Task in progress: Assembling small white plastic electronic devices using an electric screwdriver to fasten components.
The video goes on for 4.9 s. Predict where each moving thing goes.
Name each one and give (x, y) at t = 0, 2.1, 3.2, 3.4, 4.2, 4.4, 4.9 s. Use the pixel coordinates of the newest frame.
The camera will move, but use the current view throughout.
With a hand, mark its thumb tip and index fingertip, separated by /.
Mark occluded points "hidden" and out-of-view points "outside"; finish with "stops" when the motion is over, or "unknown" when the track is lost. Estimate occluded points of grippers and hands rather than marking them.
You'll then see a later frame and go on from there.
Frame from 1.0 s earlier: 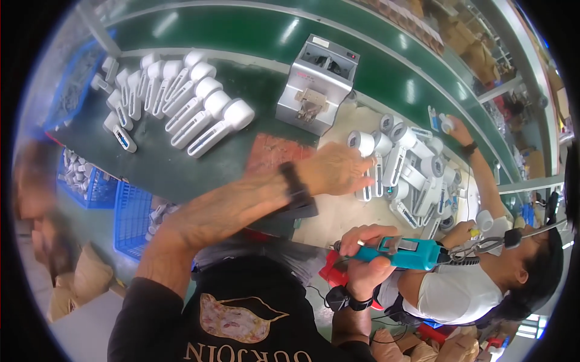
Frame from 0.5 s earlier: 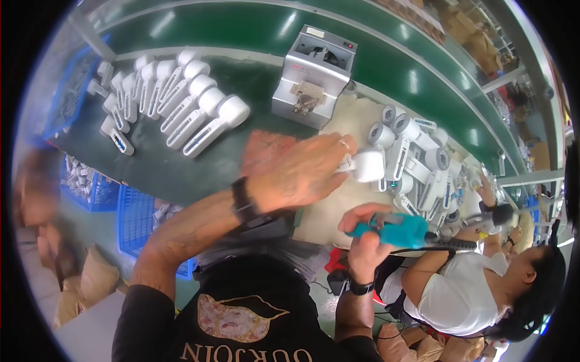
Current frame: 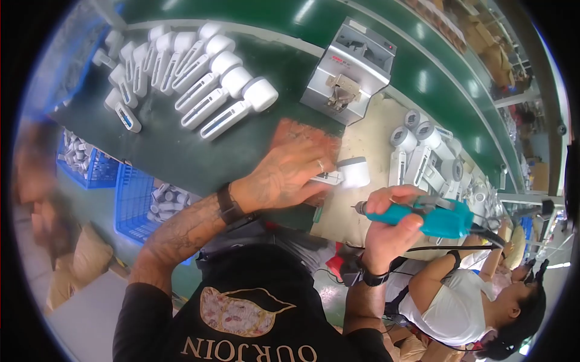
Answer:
teal electric screwdriver: (420, 217) (418, 104) (406, 140) (401, 142) (400, 71) (397, 72) (409, 164)
white plastic handheld device: (333, 176) (329, 172) (327, 166) (325, 166) (323, 165) (324, 166) (328, 164)
left hand: (324, 188)/(334, 168) (327, 173)/(330, 154) (327, 177)/(331, 155) (328, 178)/(331, 156) (328, 176)/(330, 152) (329, 178)/(333, 154) (324, 171)/(332, 149)
right hand: (418, 221)/(394, 187) (417, 86)/(388, 80) (394, 132)/(374, 120) (389, 133)/(370, 126) (385, 55)/(369, 60) (378, 59)/(363, 66) (402, 160)/(376, 141)

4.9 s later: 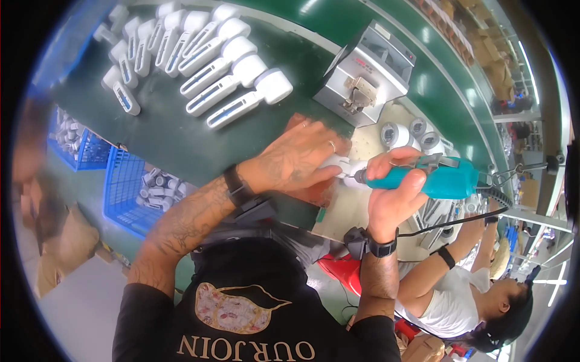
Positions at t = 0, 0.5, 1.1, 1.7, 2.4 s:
teal electric screwdriver: (424, 177) (385, 165) (391, 183) (427, 238) (421, 235)
white plastic handheld device: (337, 165) (319, 159) (316, 174) (267, 117) (255, 116)
left hand: (333, 171)/(343, 149) (328, 170)/(341, 147) (313, 181)/(328, 168) (263, 132)/(263, 106) (251, 126)/(249, 80)
right hand: (421, 174)/(393, 150) (358, 163)/(356, 154) (368, 181)/(360, 167) (431, 249)/(412, 216) (421, 247)/(402, 213)

